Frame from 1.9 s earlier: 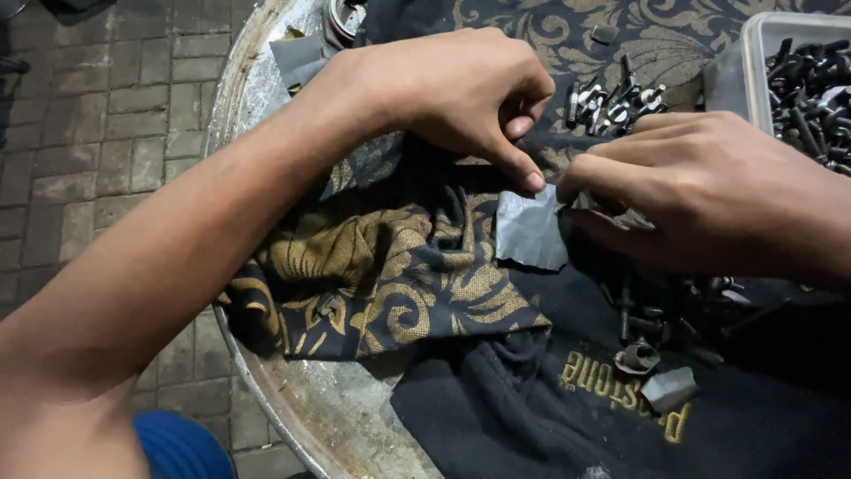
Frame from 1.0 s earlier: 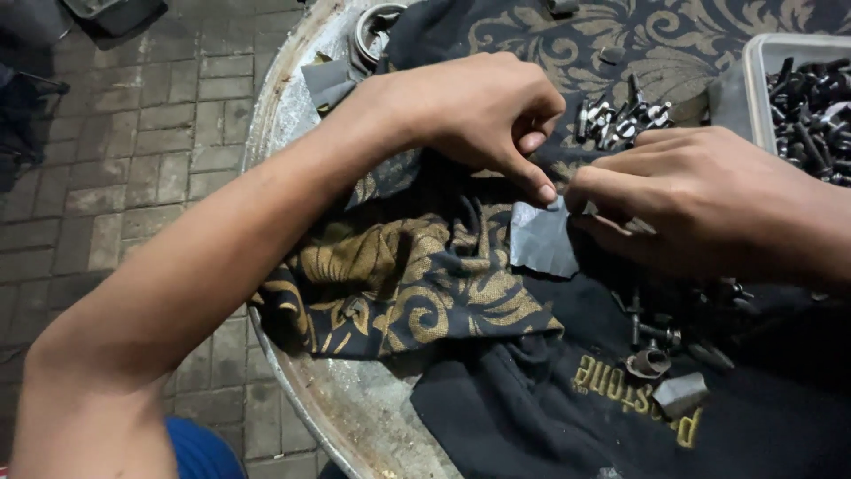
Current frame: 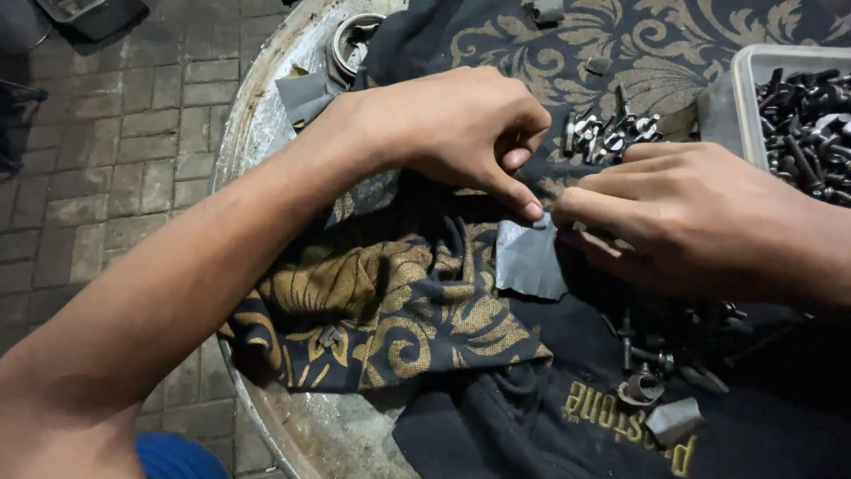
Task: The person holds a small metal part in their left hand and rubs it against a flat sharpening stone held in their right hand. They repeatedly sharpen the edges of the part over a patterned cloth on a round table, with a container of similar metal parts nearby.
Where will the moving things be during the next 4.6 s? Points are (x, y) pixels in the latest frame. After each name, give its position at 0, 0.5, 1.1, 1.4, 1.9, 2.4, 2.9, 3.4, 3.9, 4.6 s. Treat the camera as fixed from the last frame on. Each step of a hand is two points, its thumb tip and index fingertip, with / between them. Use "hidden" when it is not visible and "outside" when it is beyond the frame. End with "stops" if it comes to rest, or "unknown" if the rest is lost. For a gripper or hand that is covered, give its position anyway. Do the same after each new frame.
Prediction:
small dark metal part: (560, 232) (564, 221) (560, 217) (558, 217) (559, 218) (552, 236) (547, 244) (561, 214) (553, 232) (558, 220)
right hand: (572, 242)/(568, 222) (568, 230)/(587, 212) (572, 228)/(579, 209) (576, 228)/(578, 210) (569, 232)/(578, 207) (563, 251)/(559, 226) (562, 250)/(562, 239) (573, 224)/(591, 212) (564, 250)/(559, 227) (571, 227)/(582, 215)

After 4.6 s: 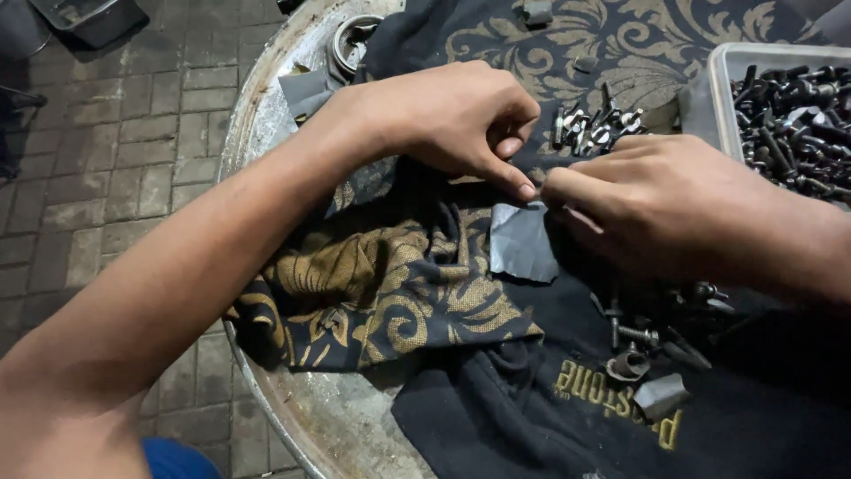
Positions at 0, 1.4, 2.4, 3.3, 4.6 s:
left hand: (528, 202)/(492, 151) (512, 170)/(503, 157) (520, 183)/(521, 167) (497, 184)/(519, 160) (495, 170)/(491, 165)
right hand: (561, 214)/(571, 202) (562, 225)/(561, 207) (568, 224)/(565, 213) (565, 229)/(569, 214) (567, 230)/(573, 219)

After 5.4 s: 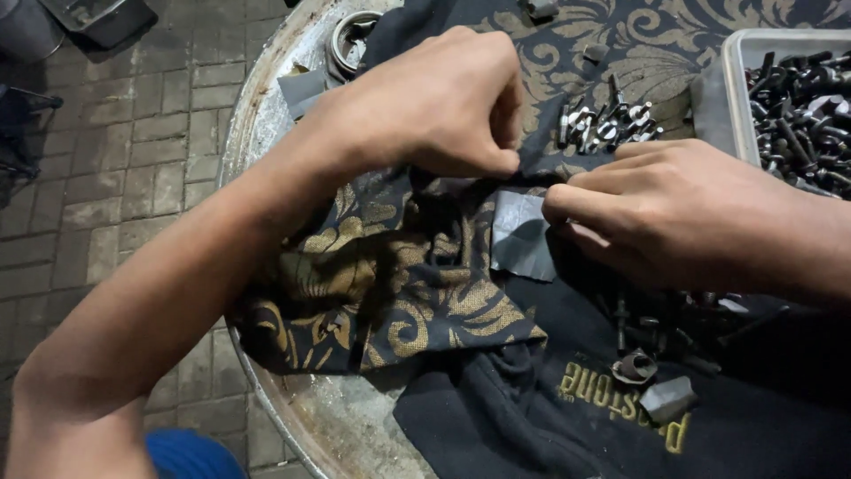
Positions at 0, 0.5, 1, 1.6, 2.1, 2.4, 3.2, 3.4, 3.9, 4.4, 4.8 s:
black cloth with gold floral pattern: (468, 200) (469, 197) (471, 197) (473, 200) (477, 196) (479, 198) (479, 189) (480, 190) (475, 205) (478, 187) (487, 198)
left hand: (501, 152)/(484, 159) (505, 154)/(490, 142) (509, 140)/(521, 130) (504, 149)/(518, 119) (508, 134)/(520, 128) (495, 138)/(507, 103) (490, 119)/(493, 127) (492, 124)/(499, 128) (549, 140)/(533, 118) (526, 81)/(502, 78) (388, 177)/(364, 174)
right hand: (568, 233)/(577, 223) (565, 235)/(571, 221) (571, 233)/(577, 210) (579, 234)/(575, 214) (581, 224)/(598, 213) (575, 225)/(593, 212) (578, 235)/(578, 217) (573, 228)/(583, 212) (585, 233)/(577, 210) (578, 236)/(583, 211) (598, 272)/(614, 268)

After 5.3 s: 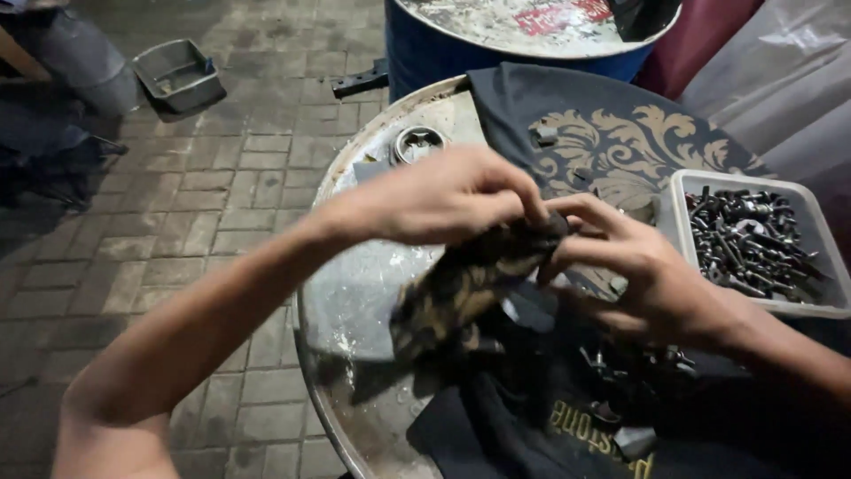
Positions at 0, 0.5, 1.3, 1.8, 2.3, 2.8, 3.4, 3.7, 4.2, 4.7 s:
grey sandpaper square: (532, 306) (532, 306) (532, 306) (532, 306) (532, 306) (532, 306) (532, 306) (532, 306) (546, 302) (544, 288)
black cloth with gold floral pattern: (499, 259) (514, 237) (518, 238) (478, 234) (496, 240) (492, 246) (512, 250) (507, 245) (514, 222) (520, 180)
small dark metal part: hidden (545, 278) (546, 285) (549, 260) (552, 238) (550, 281) (571, 273) (567, 273) (576, 261) (576, 258)
thin metal pin with flat head: hidden hidden hidden (429, 183) hidden hidden hidden (503, 201) stops
left hand: (520, 200)/(544, 232) (474, 223)/(510, 175) (481, 218)/(480, 209) (433, 186)/(434, 155) (457, 288)/(481, 295) (397, 289)/(394, 283) (499, 332)/(537, 234) (476, 336)/(515, 204) (520, 331)/(564, 275) (543, 231)/(547, 237)
right hand: (553, 291)/(543, 284) (550, 286)/(546, 275) (552, 291)/(550, 282) (502, 280)/(493, 270) (556, 245)/(551, 232) (563, 288)/(552, 276) (579, 286)/(579, 272) (577, 289)/(568, 267) (578, 267)/(585, 260) (580, 265)/(587, 255)

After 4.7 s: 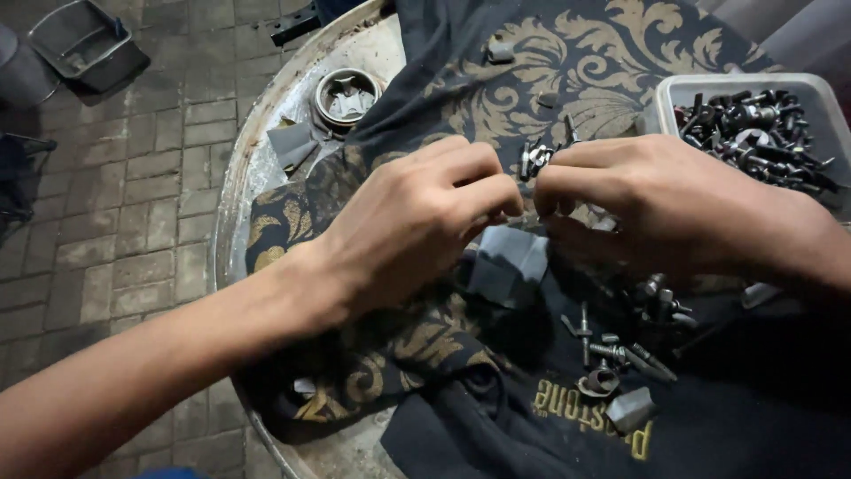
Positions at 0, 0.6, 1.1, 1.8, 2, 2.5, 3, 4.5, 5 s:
grey sandpaper square: (509, 263) (511, 259) (523, 257) (486, 270) (486, 270) (507, 250) (506, 261) stops
small dark metal part: (544, 220) (548, 226) (549, 225) (544, 227) (542, 227) (540, 232) (534, 238) (535, 237) (534, 230)
left hand: (496, 197)/(501, 205) (481, 220)/(494, 202) (502, 293)/(492, 232) (562, 356)/(583, 318) (556, 321)/(555, 296) (502, 226)/(519, 207) (491, 263)/(488, 241) (495, 261)/(491, 242) (490, 267)/(489, 233)
right hand: (550, 227)/(557, 214) (556, 230)/(566, 223) (555, 230)/(563, 222) (547, 234)/(570, 224) (541, 233)/(554, 223) (550, 235)/(547, 220) (553, 245)/(549, 230) (548, 242)/(548, 227) (538, 230)/(561, 225)

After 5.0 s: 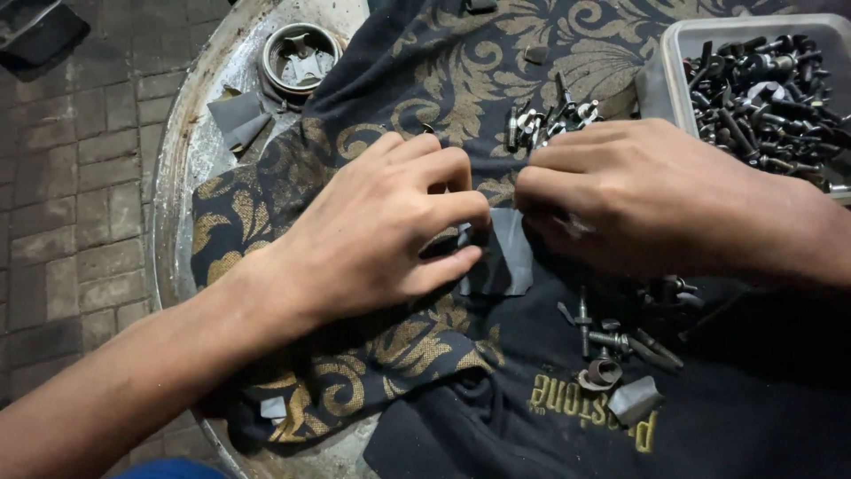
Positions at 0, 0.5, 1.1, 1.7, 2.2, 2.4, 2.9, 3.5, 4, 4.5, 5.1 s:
small dark metal part: (525, 213) (518, 223) (516, 223) (517, 209) (512, 218) (510, 232) (512, 220) (507, 224) (510, 215) (520, 218) (522, 202)
left hand: (477, 259)/(474, 220) (486, 288)/(473, 227) (486, 291)/(469, 221) (491, 297)/(470, 220) (484, 290)/(470, 226) (489, 296)/(466, 237) (486, 299)/(465, 233) (473, 258)/(470, 234) (444, 227)/(479, 211) (454, 222)/(476, 207) (483, 208)/(503, 221)
right hand: (530, 213)/(556, 207) (542, 229)/(526, 212) (537, 239)/(526, 217) (534, 223)/(529, 206) (527, 234)/(520, 210) (537, 236)/(530, 224) (529, 232)/(523, 210) (533, 224)/(528, 217) (536, 216)/(532, 208) (527, 225)/(538, 209) (561, 229)/(546, 203)

